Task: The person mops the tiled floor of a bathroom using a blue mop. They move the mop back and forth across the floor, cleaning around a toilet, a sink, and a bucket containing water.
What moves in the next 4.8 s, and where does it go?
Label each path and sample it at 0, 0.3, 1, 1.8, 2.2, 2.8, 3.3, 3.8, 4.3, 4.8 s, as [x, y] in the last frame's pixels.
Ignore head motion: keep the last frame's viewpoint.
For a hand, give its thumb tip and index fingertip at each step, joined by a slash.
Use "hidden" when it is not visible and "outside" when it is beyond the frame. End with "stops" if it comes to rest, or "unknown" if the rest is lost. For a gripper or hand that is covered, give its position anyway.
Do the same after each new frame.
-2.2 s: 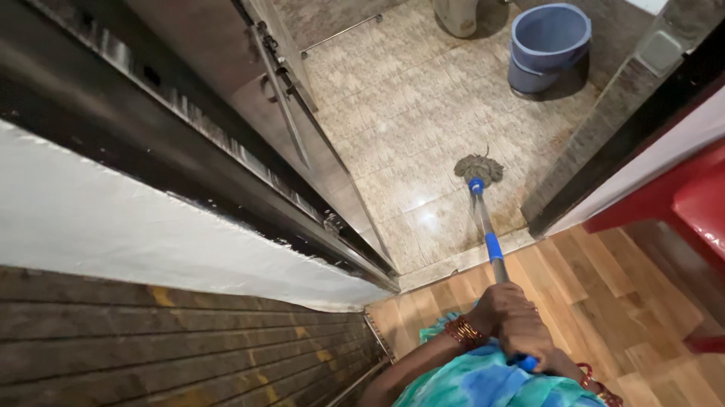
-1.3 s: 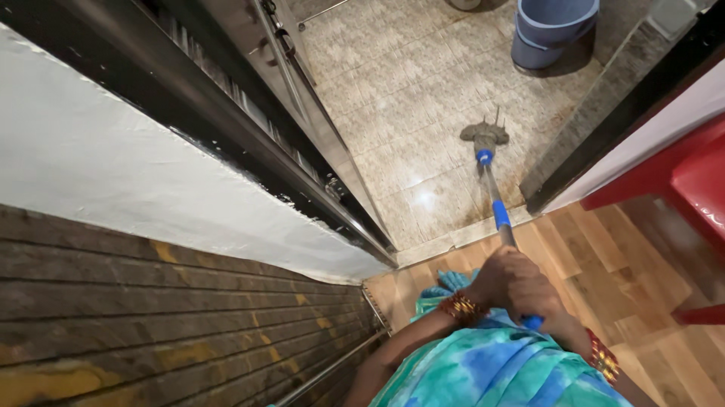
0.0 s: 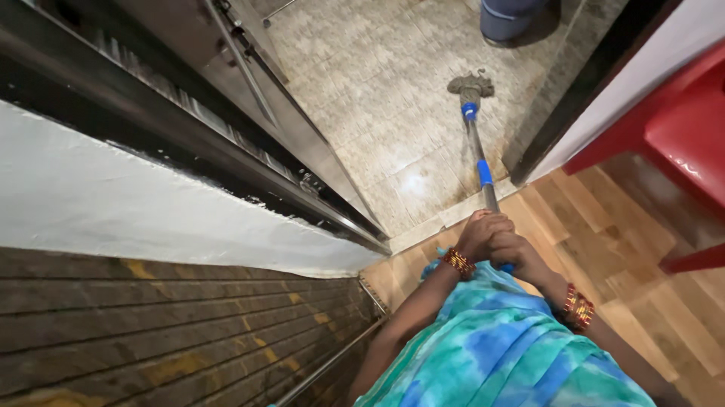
blue-handled string mop: [484, 172] [499, 203] [484, 205] [480, 253] [466, 256] [435, 213] [455, 221] [458, 199] [453, 165] [453, 165]
left hand: [511, 244]/[511, 235] [540, 284]/[542, 269] [503, 256]/[494, 254] [545, 295]/[529, 295] [525, 296]/[506, 302] [470, 244]/[460, 248] [503, 278]/[500, 269] [501, 245]/[499, 251] [485, 212]/[479, 212] [522, 213]/[510, 215]
right hand: [491, 269]/[498, 266] [526, 313]/[535, 311] [480, 314]/[483, 306] [594, 381]/[581, 372] [585, 400]/[551, 386] [461, 286]/[467, 286] [487, 298]/[492, 304] [492, 277]/[491, 286] [463, 234]/[467, 234] [552, 250]/[512, 249]

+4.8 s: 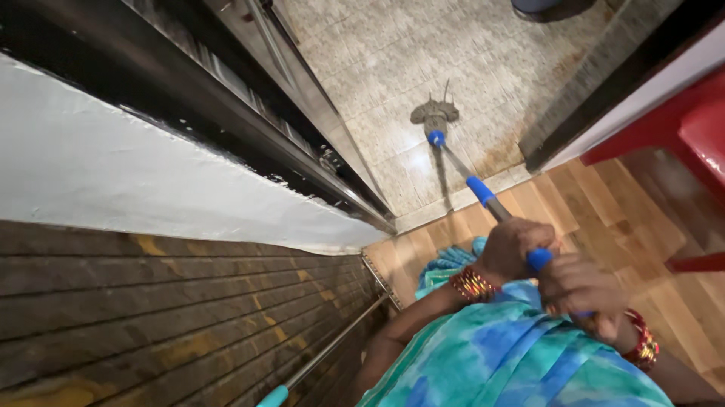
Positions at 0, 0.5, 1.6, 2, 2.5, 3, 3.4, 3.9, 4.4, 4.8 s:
blue-handled string mop: [479, 190] [471, 194] [480, 252] [482, 204] [490, 198] [479, 220] [481, 173] [477, 74] outside outside
left hand: [557, 245]/[543, 246] [526, 240]/[517, 245] [545, 305]/[534, 303] [529, 254]/[519, 256] [537, 246]/[525, 249] [535, 276]/[519, 279] [536, 230]/[524, 236] [520, 129]/[509, 136] [454, 47]/[458, 48] [484, 54]/[483, 40]
right hand: [607, 322]/[551, 303] [544, 310]/[530, 304] outside/[545, 385] [528, 318]/[528, 305] [544, 319]/[532, 298] [550, 369]/[527, 350] [550, 302]/[532, 293] [523, 180]/[512, 176] [451, 77]/[448, 74] [476, 39]/[494, 54]

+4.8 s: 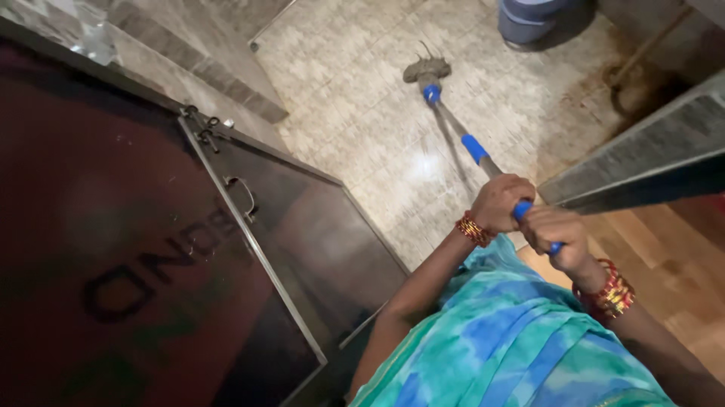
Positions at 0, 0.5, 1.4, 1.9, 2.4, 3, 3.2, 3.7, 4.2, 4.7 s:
blue-handled string mop: [473, 148] [473, 176] [474, 113] [502, 153] [471, 88] [488, 132] [480, 128] [446, 85] [460, 124] [459, 196]
left hand: [529, 215]/[527, 203] [528, 246]/[516, 243] [529, 177]/[518, 166] [545, 217]/[541, 207] [487, 147]/[484, 141] [540, 203]/[541, 185] [524, 191]/[522, 180] [467, 132]/[469, 131] [492, 177]/[485, 175] [488, 248]/[483, 243]
right hand: [536, 246]/[553, 246] [532, 303]/[524, 295] [523, 204]/[533, 206] [577, 267]/[565, 261] [473, 175]/[467, 178] [582, 233]/[558, 231] [568, 225]/[541, 221] [464, 160]/[470, 160] [468, 220]/[483, 221] [486, 319]/[481, 301]

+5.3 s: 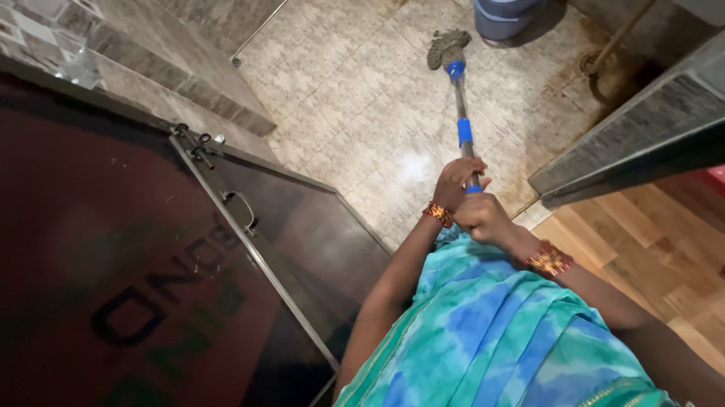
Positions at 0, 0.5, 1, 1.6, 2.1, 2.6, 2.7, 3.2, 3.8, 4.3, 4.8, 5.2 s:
blue-handled string mop: [464, 131] [498, 171] [483, 113] [498, 107] [473, 150] [472, 117] [472, 120] [475, 137] [449, 112] [456, 99] [450, 128] [440, 90]
left hand: [486, 179]/[479, 171] [535, 215]/[518, 211] [490, 153]/[483, 146] [544, 167]/[527, 160] [499, 208]/[479, 202] [482, 165]/[473, 163] [483, 166]/[473, 163] [503, 200]/[493, 198] [467, 155]/[455, 157] [499, 151]/[480, 159] [510, 177]/[491, 177] [477, 124]/[465, 130]
right hand: [465, 232]/[469, 228] [516, 303]/[525, 293] [438, 218]/[445, 208] [517, 199]/[526, 209] [471, 276]/[472, 264] [447, 214]/[453, 207] [449, 217]/[458, 210] [505, 253]/[481, 253] [445, 215]/[441, 207] [513, 213]/[494, 216] [533, 225]/[513, 237] [482, 168]/[473, 173]

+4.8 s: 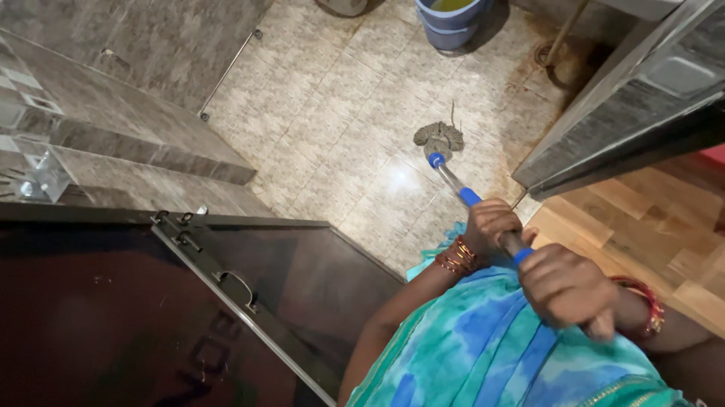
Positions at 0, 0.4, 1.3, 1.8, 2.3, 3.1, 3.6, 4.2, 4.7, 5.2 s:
blue-handled string mop: [470, 198] [446, 151] [469, 183] [451, 148] [462, 136] [468, 145] [440, 128] [473, 218] [442, 175] [431, 162]
left hand: [535, 230]/[515, 231] [483, 170]/[472, 178] [528, 218]/[513, 216] [485, 177]/[475, 181] [508, 188]/[501, 176] [512, 192]/[508, 189] [484, 178]/[477, 176] [549, 289]/[546, 276] [493, 227]/[492, 215] [480, 216]/[485, 197]
right hand: [600, 320]/[569, 316] [514, 238]/[499, 234] [553, 292]/[538, 288] [485, 243]/[486, 233] [544, 235]/[534, 230] [526, 233]/[527, 226] [477, 208]/[485, 206] [587, 350]/[572, 333] [493, 271]/[499, 262] [476, 238]/[488, 244]

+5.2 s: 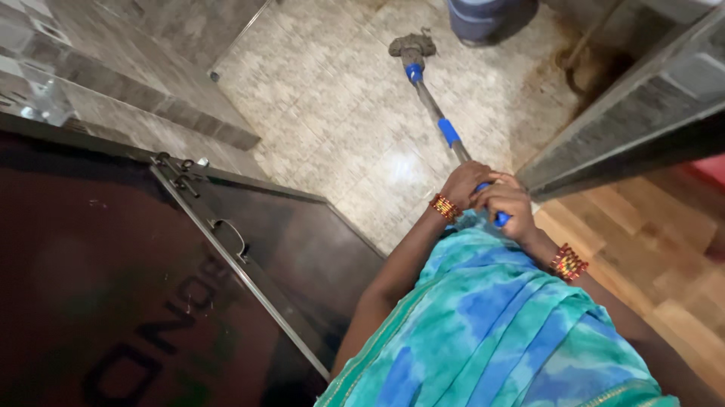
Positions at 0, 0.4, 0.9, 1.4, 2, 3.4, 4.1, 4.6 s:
blue-handled string mop: [449, 132] [483, 165] [462, 145] [446, 126] [471, 187] [454, 165] [420, 137] [435, 158]
left hand: [489, 195]/[497, 177] [551, 238]/[558, 221] [511, 194]/[505, 193] [509, 165]/[498, 170] [567, 250]/[557, 229] [531, 221]/[524, 213] [472, 169]/[464, 175] [517, 195]/[505, 197]
right hand: [485, 212]/[496, 219] [606, 290]/[574, 278] [510, 240]/[513, 239] [524, 205]/[518, 210] [607, 299]/[611, 288] [568, 274]/[554, 262] [469, 215]/[478, 209] [534, 251]/[533, 243]

